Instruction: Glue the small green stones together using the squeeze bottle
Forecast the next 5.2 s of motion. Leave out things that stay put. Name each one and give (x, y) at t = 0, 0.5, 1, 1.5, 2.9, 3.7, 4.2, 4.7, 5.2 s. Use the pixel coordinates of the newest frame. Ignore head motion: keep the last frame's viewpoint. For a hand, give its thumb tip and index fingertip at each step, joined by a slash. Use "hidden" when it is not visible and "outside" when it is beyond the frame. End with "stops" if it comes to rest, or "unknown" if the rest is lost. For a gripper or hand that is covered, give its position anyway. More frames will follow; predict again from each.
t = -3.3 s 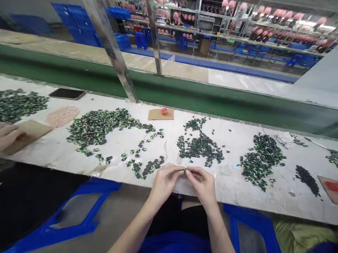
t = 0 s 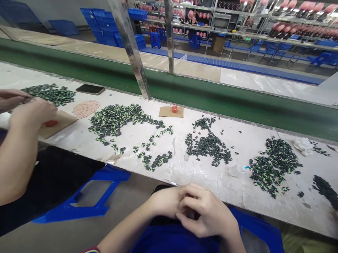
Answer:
translucent squeeze bottle with blue nozzle: (238, 171) (238, 171) (240, 172) (230, 173) (237, 175) (221, 172) (215, 170) stops
small dark stone with bright green markings: hidden hidden hidden (189, 170) (195, 184) (194, 167) stops
left hand: (192, 210)/(193, 215) (169, 152)/(173, 153) (186, 155)/(192, 155) (186, 168)/(189, 171) (193, 182)/(197, 186) (194, 169)/(196, 164) stops
right hand: (179, 214)/(180, 216) (232, 168)/(257, 162) (230, 169)/(234, 165) (227, 174)/(225, 171) (235, 173)/(232, 174) (217, 166)/(216, 171) (211, 165)/(212, 169) stops

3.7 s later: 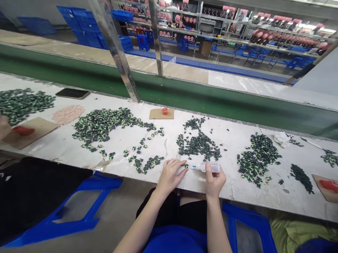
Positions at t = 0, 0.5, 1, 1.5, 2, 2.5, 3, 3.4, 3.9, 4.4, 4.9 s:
translucent squeeze bottle with blue nozzle: (209, 167) (204, 165) (204, 165) (203, 165) (203, 165) (212, 167) (215, 164) stops
small dark stone with bright green markings: (186, 166) (187, 166) (187, 166) (187, 166) (187, 166) (187, 166) (187, 167) (182, 168) (178, 161) (184, 160) (185, 162)
tiny dark green stone: hidden hidden hidden hidden hidden hidden hidden hidden (189, 153) (188, 159) (186, 161)
left hand: (186, 168)/(188, 163) (185, 167)/(187, 164) (185, 167)/(186, 165) (185, 167)/(187, 165) (185, 167)/(187, 165) (185, 167)/(187, 164) (186, 169)/(188, 167) (179, 167)/(183, 166) (175, 163)/(179, 161) (181, 160)/(185, 159) (182, 163)/(186, 161)
right hand: (207, 162)/(206, 167) (201, 162)/(203, 166) (203, 161)/(203, 164) (202, 162)/(202, 165) (202, 161)/(202, 165) (212, 161)/(211, 165) (212, 164)/(229, 166) (191, 157)/(185, 156) (192, 155)/(187, 153) (188, 161)/(186, 158) (187, 165)/(184, 162)

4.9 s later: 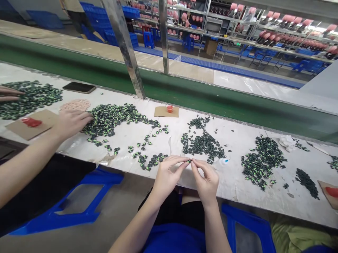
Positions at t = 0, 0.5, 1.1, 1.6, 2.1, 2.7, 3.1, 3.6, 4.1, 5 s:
translucent squeeze bottle with blue nozzle: (222, 163) (222, 163) (222, 163) (222, 163) (222, 163) (216, 171) (213, 168) (210, 169) stops
small dark stone with bright green markings: (190, 161) (195, 167) (194, 171) (205, 180) hidden hidden hidden hidden hidden hidden
tiny dark green stone: (192, 161) (196, 167) (195, 171) (206, 180) hidden hidden hidden hidden hidden hidden
left hand: (188, 162)/(191, 161) (191, 169)/(195, 168) (186, 165)/(196, 171) (193, 178)/(200, 174) (166, 154)/(170, 156) (193, 170)/(194, 170) (187, 169)/(190, 167) stops
right hand: (192, 164)/(189, 162) (197, 170)/(194, 167) (195, 172)/(198, 178) (207, 182)/(208, 187) (217, 170)/(230, 157) (210, 175)/(212, 168) (210, 169)/(210, 167) (209, 165)/(207, 169) stops

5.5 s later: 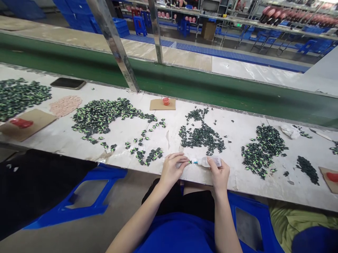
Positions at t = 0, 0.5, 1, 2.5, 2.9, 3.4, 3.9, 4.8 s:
translucent squeeze bottle with blue nozzle: (210, 162) (201, 155) (188, 155) stops
small dark stone with bright green markings: (190, 162) (183, 161) (174, 159) (189, 165) (189, 169) (189, 175) stops
tiny dark green stone: hidden hidden (209, 154) (191, 165) (190, 168) (190, 174) stops
left hand: (187, 162)/(189, 161) (180, 161)/(179, 157) (173, 160)/(174, 157) (186, 166)/(192, 165) (184, 167)/(191, 169) (183, 171)/(192, 175) (183, 173)/(192, 177) (188, 176)/(192, 178)
right hand: (208, 157)/(208, 162) (196, 159)/(204, 153) (206, 158)/(205, 152) (192, 168)/(189, 166) (192, 172)/(188, 171) (190, 177)/(192, 166) stops

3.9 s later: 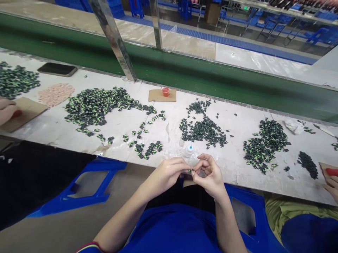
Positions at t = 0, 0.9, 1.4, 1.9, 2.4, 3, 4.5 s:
translucent squeeze bottle with blue nozzle: (189, 149) (189, 149) (189, 149) (189, 149) (196, 156) (221, 159) (209, 158)
small dark stone with bright green markings: (190, 171) (190, 170) (210, 165) hidden hidden hidden hidden
tiny dark green stone: (191, 170) (191, 170) (211, 165) hidden hidden hidden hidden
left hand: (185, 167)/(194, 172) (190, 171)/(194, 173) (176, 164)/(180, 156) (163, 146)/(165, 150) (160, 146)/(169, 148) (186, 158)/(190, 157) (188, 158)/(189, 156)
right hand: (191, 173)/(197, 159) (192, 172)/(195, 160) (214, 169)/(211, 167) (192, 164)/(207, 145) (188, 158)/(195, 150) (222, 155)/(218, 159) (206, 154)/(206, 158)

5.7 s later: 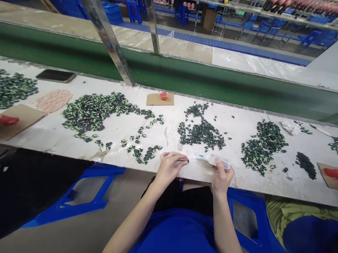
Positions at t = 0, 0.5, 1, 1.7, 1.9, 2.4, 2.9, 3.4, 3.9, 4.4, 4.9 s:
translucent squeeze bottle with blue nozzle: (217, 162) (196, 153) (195, 151) (195, 151) (195, 151) (195, 151) (195, 151) (195, 151) (195, 151) (199, 155) (212, 163)
small dark stone with bright green markings: (187, 161) (188, 161) (187, 160) (193, 165) (193, 166) (196, 167) (193, 169) (193, 176) hidden hidden hidden
tiny dark green stone: hidden hidden (205, 148) (195, 165) (195, 165) (197, 167) (194, 169) (193, 176) hidden hidden hidden
small dark stone with bright green markings: hidden hidden hidden hidden hidden hidden hidden hidden hidden (176, 154) (185, 160)
left hand: (186, 162)/(187, 160) (185, 162)/(188, 162) (183, 160)/(186, 160) (189, 165)/(194, 165) (190, 166)/(195, 165) (191, 169)/(196, 167) (189, 172)/(194, 171) (190, 176)/(195, 177) (155, 149)/(166, 147) (174, 153)/(177, 154) (183, 160)/(184, 159)
right hand: (216, 158)/(215, 161) (196, 157)/(202, 148) (207, 149)/(205, 150) (197, 165)/(195, 166) (196, 167)/(196, 168) (198, 171)/(198, 164) (195, 173)/(193, 162) (194, 176)/(191, 167) (231, 158)/(240, 148) (192, 157)/(197, 150) (205, 164)/(208, 159)

